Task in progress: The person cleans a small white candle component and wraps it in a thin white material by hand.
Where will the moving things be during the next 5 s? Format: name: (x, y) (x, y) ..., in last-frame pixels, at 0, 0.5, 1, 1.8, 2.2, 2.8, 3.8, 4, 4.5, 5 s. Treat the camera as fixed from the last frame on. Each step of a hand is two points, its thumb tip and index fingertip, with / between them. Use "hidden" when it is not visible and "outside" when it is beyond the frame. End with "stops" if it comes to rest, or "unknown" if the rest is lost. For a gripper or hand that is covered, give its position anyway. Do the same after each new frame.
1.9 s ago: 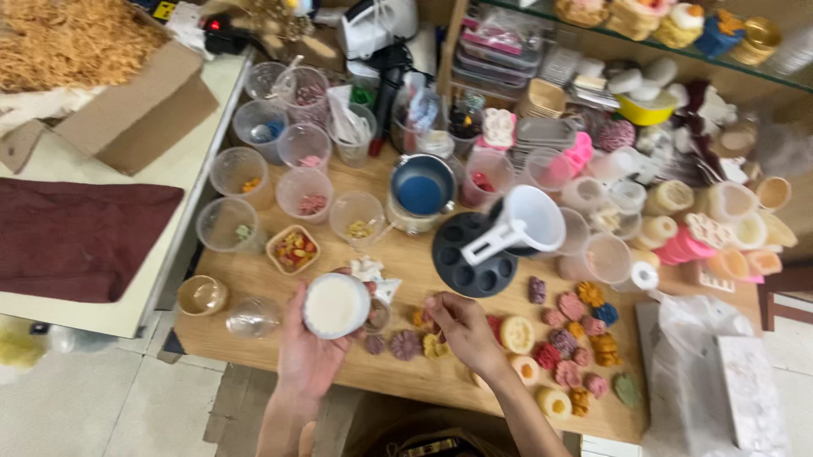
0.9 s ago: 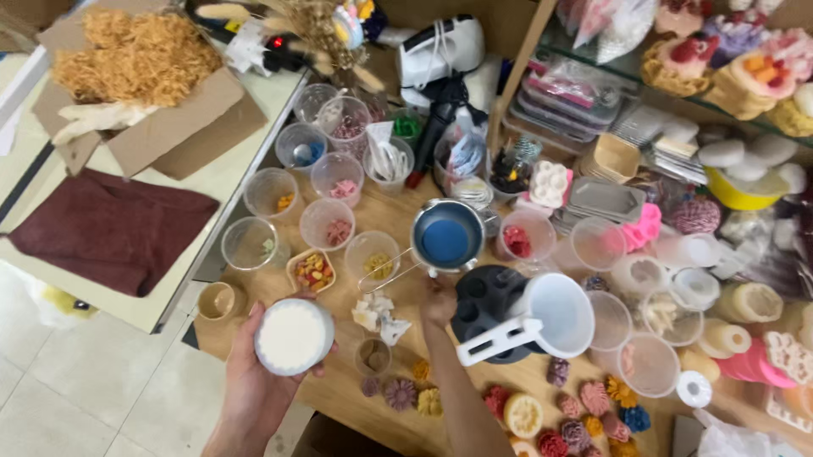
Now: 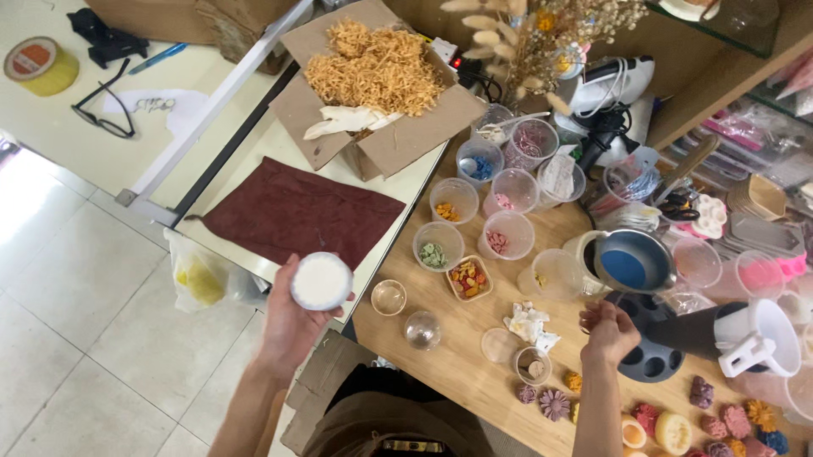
round silicone mold filled with white wax: (320, 282) (220, 287) (139, 240) (109, 103) (202, 40) (323, 56) (449, 112) (533, 270) outside outside
steel melting pot with blue wax: (633, 261) (498, 224) (266, 209) stops
small steel saucepan with wooden handle: hidden hidden outside outside outside (349, 6) outside outside (621, 241) (610, 256)
golden stirring spoon: hidden hidden hidden outside outside (353, 2) outside outside (639, 261) (623, 270)
left hand: (293, 257)/(338, 258) (179, 269)/(237, 258) (92, 222)/(156, 210) (67, 72)/(133, 82) (164, 5)/(209, 16) (333, 36)/(321, 28) outside (316, 14)/(330, 30) (564, 246)/(560, 249) (573, 255)/(564, 255)
right hand: (607, 303)/(599, 305) (537, 312)/(522, 312) (319, 246)/(311, 256) (427, 132)/(465, 109) (234, 1)/(227, 5) (350, 29)/(336, 33) (485, 108)/(471, 89) (570, 278)/(552, 246) outside/(657, 440) outside/(705, 456)

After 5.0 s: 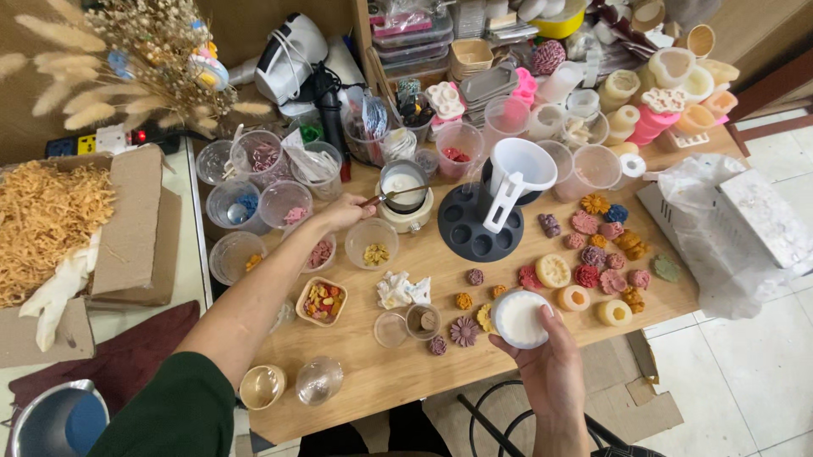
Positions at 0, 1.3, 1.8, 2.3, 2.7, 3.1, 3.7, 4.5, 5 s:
round silicone mold filled with white wax: (522, 319) (246, 329) (221, 289) (281, 224) (304, 228) (343, 201) (367, 211) (317, 276) (280, 267)
small steel saucepan with wooden handle: (403, 185) (386, 190) stops
thin wooden skewer: hidden hidden hidden hidden hidden hidden (527, 93) (457, 248) (433, 267)
left hand: (379, 207)/(377, 211) (198, 320)/(238, 295) (169, 289)/(216, 256) (238, 225)/(270, 196) (270, 229)/(298, 202) (311, 200)/(333, 175) (326, 197)/(366, 171) (277, 257)/(325, 241) (239, 253)/(289, 236)
right hand: (548, 307)/(523, 292) (289, 300)/(307, 271) (437, 185)/(448, 209) (418, 110)/(413, 99) (403, 94)/(399, 87) (386, 93)/(377, 89) outside/(608, 21) (522, 254)/(512, 244) (416, 289)/(408, 276)

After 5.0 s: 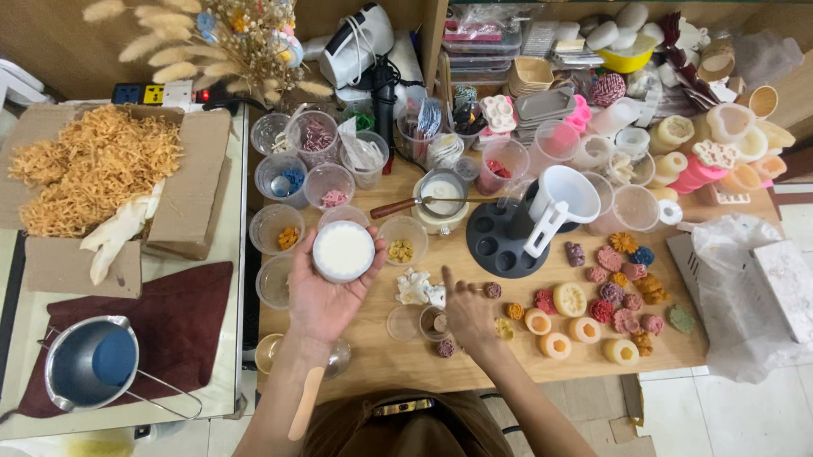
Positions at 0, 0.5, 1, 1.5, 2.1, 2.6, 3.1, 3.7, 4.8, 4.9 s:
round silicone mold filled with white wax: (343, 251) (360, 238) (353, 254) (355, 267) (393, 244) (386, 239) (402, 208) (406, 190) (415, 186) (415, 186)
thin wooden skewer: (479, 279) (455, 285) stops
yellow utility knife: hidden hidden hidden (463, 101) (555, 198) (483, 269) (472, 241) (452, 225) (459, 217) (458, 219)
left hand: (309, 232)/(356, 224) (327, 221)/(365, 210) (317, 241)/(354, 226) (319, 253)/(359, 241) (364, 221)/(404, 220) (360, 218)/(399, 217) (377, 191)/(403, 192) (393, 166)/(411, 178) (413, 162)/(421, 180) (415, 160)/(421, 179)
right hand: (454, 293)/(448, 279) (477, 116)/(466, 108) (461, 113)/(462, 111) (478, 92)/(480, 94) (557, 265)/(538, 218) (493, 286)/(468, 274) (475, 256)/(459, 254) (458, 242)/(460, 215) (462, 229)/(464, 207) (461, 230)/(464, 209)

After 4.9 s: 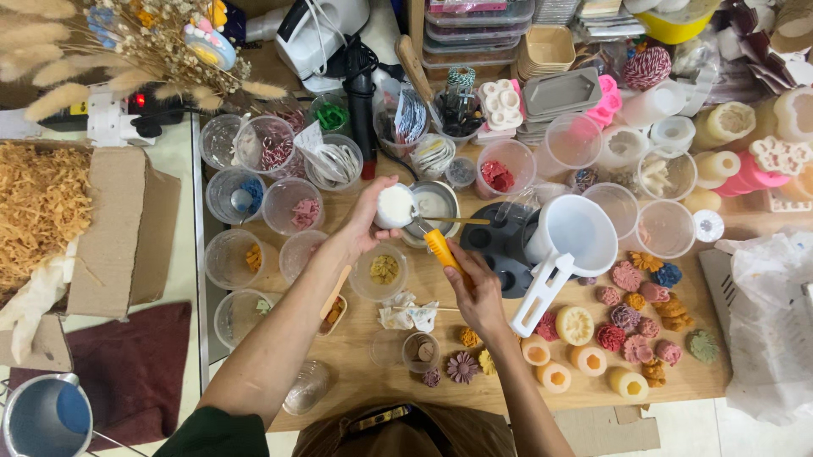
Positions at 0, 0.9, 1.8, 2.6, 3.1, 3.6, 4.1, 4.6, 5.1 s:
round silicone mold filled with white wax: (394, 206) (394, 196) (394, 191) (376, 216) (338, 304) (244, 386) (265, 436) (343, 425) (367, 450)
thin wooden skewer: (446, 308) (446, 308) (446, 308) (446, 308) (446, 308) (446, 308) (455, 330) (477, 384) (481, 392)
yellow utility knife: (443, 254) (431, 262) (451, 252) (428, 280) (439, 317) (434, 334) (428, 339) outside outside
left hand: (392, 175)/(401, 195) (383, 166)/(400, 184) (382, 162)/(397, 180) (354, 188)/(384, 201) (306, 278)/(359, 273) (197, 376)/(264, 347) (211, 424)/(278, 395) (303, 414)/(352, 386) (338, 435)/(368, 422)
right hand: (446, 268)/(451, 240) (437, 281)/(443, 253) (462, 263)/(461, 247) (443, 280)/(458, 260) (454, 309)/(468, 294) (455, 318)/(465, 299) (445, 314)/(444, 304) (454, 420)/(435, 409) (409, 436)/(405, 404)

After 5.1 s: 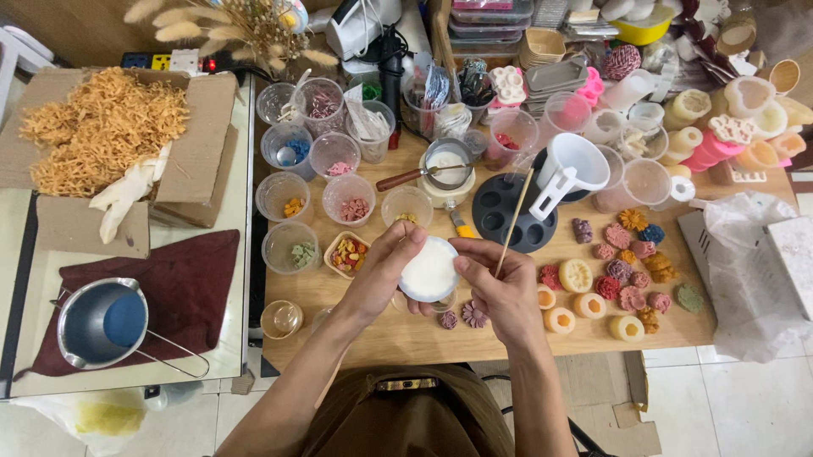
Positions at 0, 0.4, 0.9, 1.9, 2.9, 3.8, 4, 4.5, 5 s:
round silicone mold filled with white wax: (428, 269) (420, 262) (414, 257) (411, 257) (415, 230) (404, 228) (403, 230) (404, 228) (405, 223)
thin wooden skewer: (514, 222) (494, 208) (484, 195) (462, 179) (509, 218) (483, 245) (500, 249) (476, 241) (491, 235)
left hand: (417, 229)/(429, 248) (412, 219)/(413, 244) (404, 218)/(407, 233) (416, 223)/(420, 226) (411, 196)/(424, 197) (404, 202)/(411, 202) (403, 200)/(411, 205) (404, 200)/(411, 200) (414, 202)/(415, 192)
right hand: (460, 260)/(454, 247) (453, 258)/(441, 238) (444, 249)/(431, 231) (434, 231)/(427, 229) (474, 200)/(464, 207) (434, 211)/(438, 211) (440, 211)/(442, 215) (436, 213)/(440, 213) (444, 204)/(444, 202)

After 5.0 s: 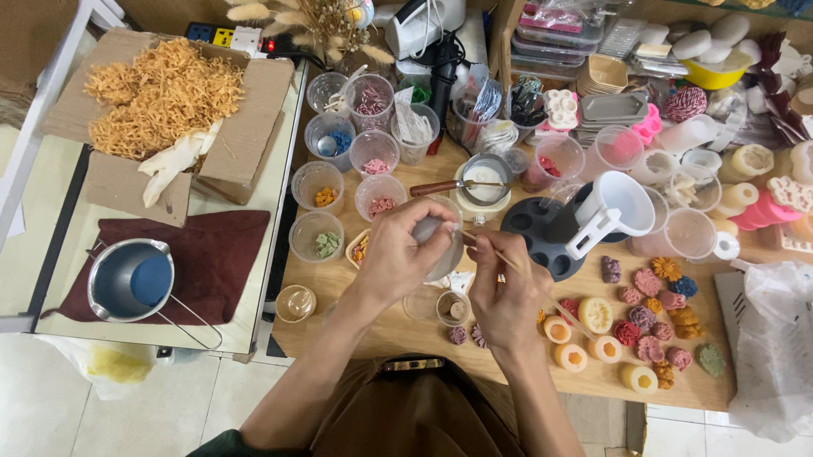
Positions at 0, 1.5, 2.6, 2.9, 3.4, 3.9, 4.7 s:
round silicone mold filled with white wax: (437, 248) (445, 248) (452, 232) (459, 236) (457, 233) (446, 235) (446, 227)
thin wooden skewer: (523, 275) (522, 308) (525, 310) (521, 315) (545, 281) (535, 285) (526, 298)
left hand: (449, 228)/(452, 217) (459, 226)/(462, 221) (474, 224)/(465, 194) (477, 227)/(466, 207) (475, 219)/(465, 206) (456, 208)/(455, 210) (449, 200)/(446, 198)
right hand: (480, 237)/(481, 235) (485, 246)/(486, 239) (490, 232)/(500, 236) (493, 228)/(505, 235) (496, 222)/(505, 227) (486, 228)/(494, 231) (486, 237)/(497, 245)

